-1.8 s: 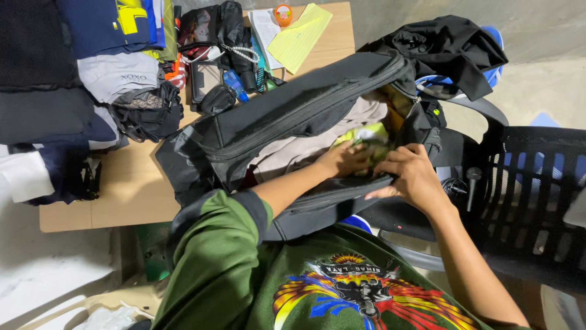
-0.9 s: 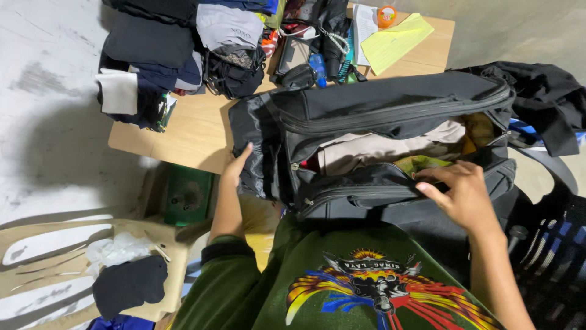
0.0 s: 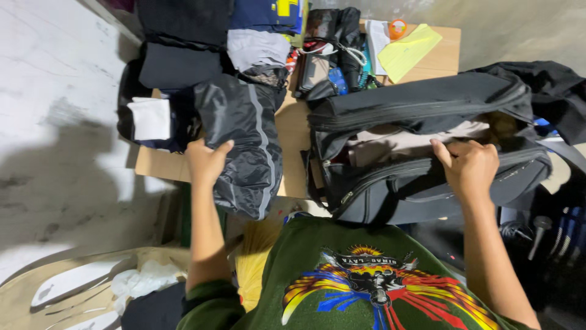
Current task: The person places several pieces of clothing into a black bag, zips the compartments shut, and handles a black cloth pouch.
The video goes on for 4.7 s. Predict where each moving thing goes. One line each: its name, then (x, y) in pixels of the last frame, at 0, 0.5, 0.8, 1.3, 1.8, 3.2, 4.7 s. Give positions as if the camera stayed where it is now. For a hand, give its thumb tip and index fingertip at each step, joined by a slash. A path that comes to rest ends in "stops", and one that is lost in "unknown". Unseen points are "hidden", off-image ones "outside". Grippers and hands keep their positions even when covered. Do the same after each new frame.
black duffel bag: (423, 147) (447, 143) (447, 143) (461, 145) (423, 170) (403, 160) (404, 153)
shiny black cloth pouch with gray stripe: (238, 145) (274, 143) (292, 144) (310, 123) (423, 79) (426, 178) (392, 159)
left hand: (232, 143)/(222, 140) (232, 153)/(230, 138) (231, 159)/(239, 148) (268, 147)/(276, 131) (363, 102)/(361, 69) (401, 202)/(405, 179) (391, 180)/(372, 132)
right hand: (432, 142)/(450, 158) (320, 146)/(322, 129) (331, 150)/(322, 140) (387, 124)/(388, 114) (424, 206)/(433, 189) (452, 146)/(446, 131) (411, 178)/(403, 133)

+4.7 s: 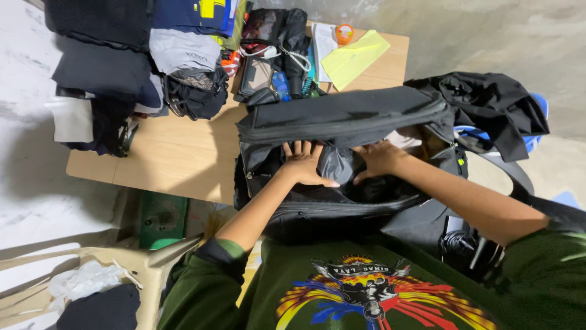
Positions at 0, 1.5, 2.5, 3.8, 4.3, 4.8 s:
black duffel bag: (348, 160) (326, 193) (254, 247) (329, 166) (337, 170) (337, 175)
shiny black cloth pouch with gray stripe: (337, 167) (310, 161) stops
left hand: (334, 187)/(319, 139) (273, 190)/(279, 171) (200, 292)/(196, 269) (280, 139)/(290, 124) (297, 119)/(291, 111) (282, 152)/(275, 133)
right hand: (355, 185)/(349, 141) (406, 211)/(405, 235) (313, 233)/(326, 252) (390, 175)/(397, 192) (353, 237)/(358, 231) (359, 221)/(358, 207)

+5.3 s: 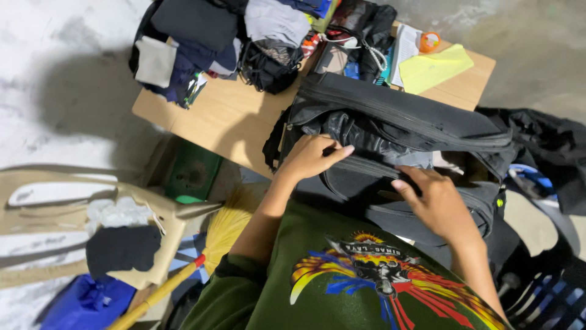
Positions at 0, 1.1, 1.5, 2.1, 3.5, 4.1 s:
black duffel bag: (389, 158) (405, 137) (405, 137) (405, 137) (422, 163) (425, 166)
left hand: (351, 151)/(339, 152) (421, 231)/(421, 233) (478, 226)/(480, 224) (388, 169)/(389, 164) (383, 147)/(377, 144) (386, 142)/(378, 144)
right hand: (397, 185)/(401, 168) (435, 257)/(448, 244) (512, 282)/(516, 267) (507, 228)/(509, 210) (528, 194)/(518, 202) (549, 192)/(541, 199)

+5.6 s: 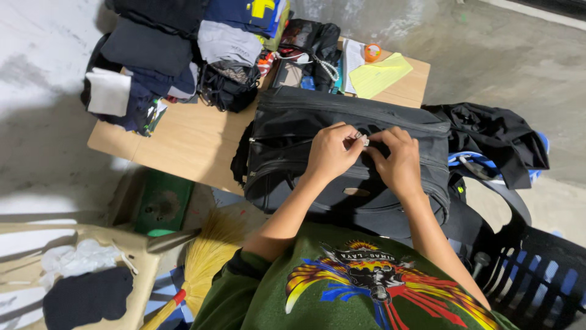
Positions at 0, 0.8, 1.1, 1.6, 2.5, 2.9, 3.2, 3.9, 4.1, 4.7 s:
black duffel bag: (348, 158) (352, 157) (364, 152) (368, 138) (363, 155) (350, 161) (334, 153) (327, 148) (322, 146) (360, 156)
left hand: (364, 137)/(358, 139) (245, 138)/(245, 139) (254, 134)/(254, 134) (260, 125)/(257, 129) (323, 142)/(314, 136) (324, 140)/(322, 140) (382, 138)/(381, 129) (353, 155)/(351, 150) (339, 152)/(339, 139) (187, 206)/(187, 199)
right hand: (366, 149)/(371, 140) (372, 150)/(378, 144) (378, 151)/(383, 148) (351, 144)/(353, 139) (331, 137)/(336, 136) (421, 144)/(425, 150) (425, 139)/(427, 146) (440, 157)/(441, 160) (420, 144)/(424, 145) (249, 189)/(247, 187)

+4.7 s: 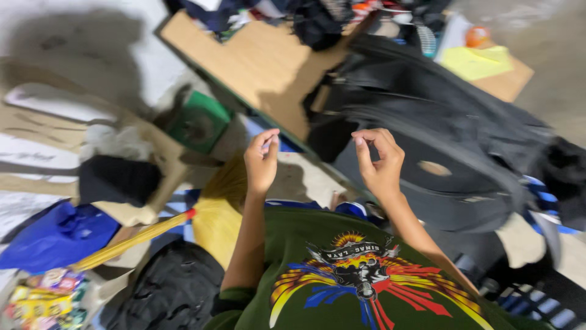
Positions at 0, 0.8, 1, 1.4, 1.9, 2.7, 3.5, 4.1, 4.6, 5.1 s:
black duffel bag: (435, 133) (435, 133) (435, 133) (435, 133) (435, 133) (435, 133) (417, 151) (385, 147) (382, 150) (392, 163)
folded black garment: (119, 181) (114, 179) (113, 173) (113, 170) (78, 168) (246, 121) (339, 24) (435, 136) (414, 160) (446, 164)
left hand: (275, 138)/(275, 131) (129, 189)/(128, 202) (125, 180)/(119, 196) (132, 177)/(124, 186) (113, 170)/(101, 172) (251, 149)/(204, 108) (319, 90)/(305, 48) (385, 145)/(432, 122) (365, 183)/(419, 148) (441, 172)/(424, 121)
right hand: (359, 137)/(357, 135) (164, 182)/(162, 173) (160, 176)/(158, 168) (155, 168)/(155, 161) (161, 162)/(160, 136) (296, 132)/(285, 122) (388, 195)/(399, 173) (400, 202)/(406, 202) (470, 163)/(476, 144) (508, 163)/(494, 160)

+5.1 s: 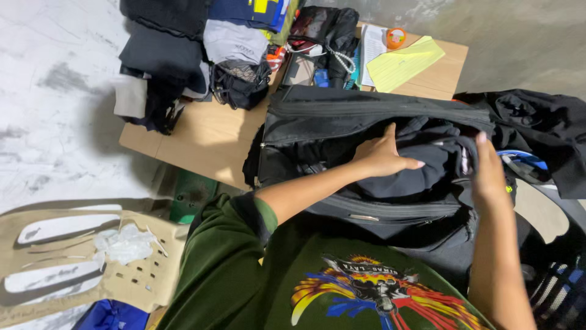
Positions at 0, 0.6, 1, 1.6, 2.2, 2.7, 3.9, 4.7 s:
black duffel bag: (375, 170) (377, 146) (384, 142) (380, 142) (363, 145) (367, 141) (384, 141) (380, 140)
folded black garment: (417, 160) (449, 136) (448, 136) (432, 159) (436, 151) (442, 150) hidden hidden
left hand: (419, 167)/(388, 122) (444, 147)/(405, 138) (441, 165)/(421, 154) (429, 156)/(446, 130) (416, 121)/(417, 121) (410, 149)/(397, 154) (393, 131)/(399, 118) (380, 116)/(373, 120)
right hand: (480, 137)/(469, 136) (436, 166)/(442, 191) (438, 164)/(440, 180) (448, 176)/(443, 197) (471, 150)/(479, 142) (477, 152)/(468, 161) (392, 132)/(397, 139) (396, 128)/(399, 120)

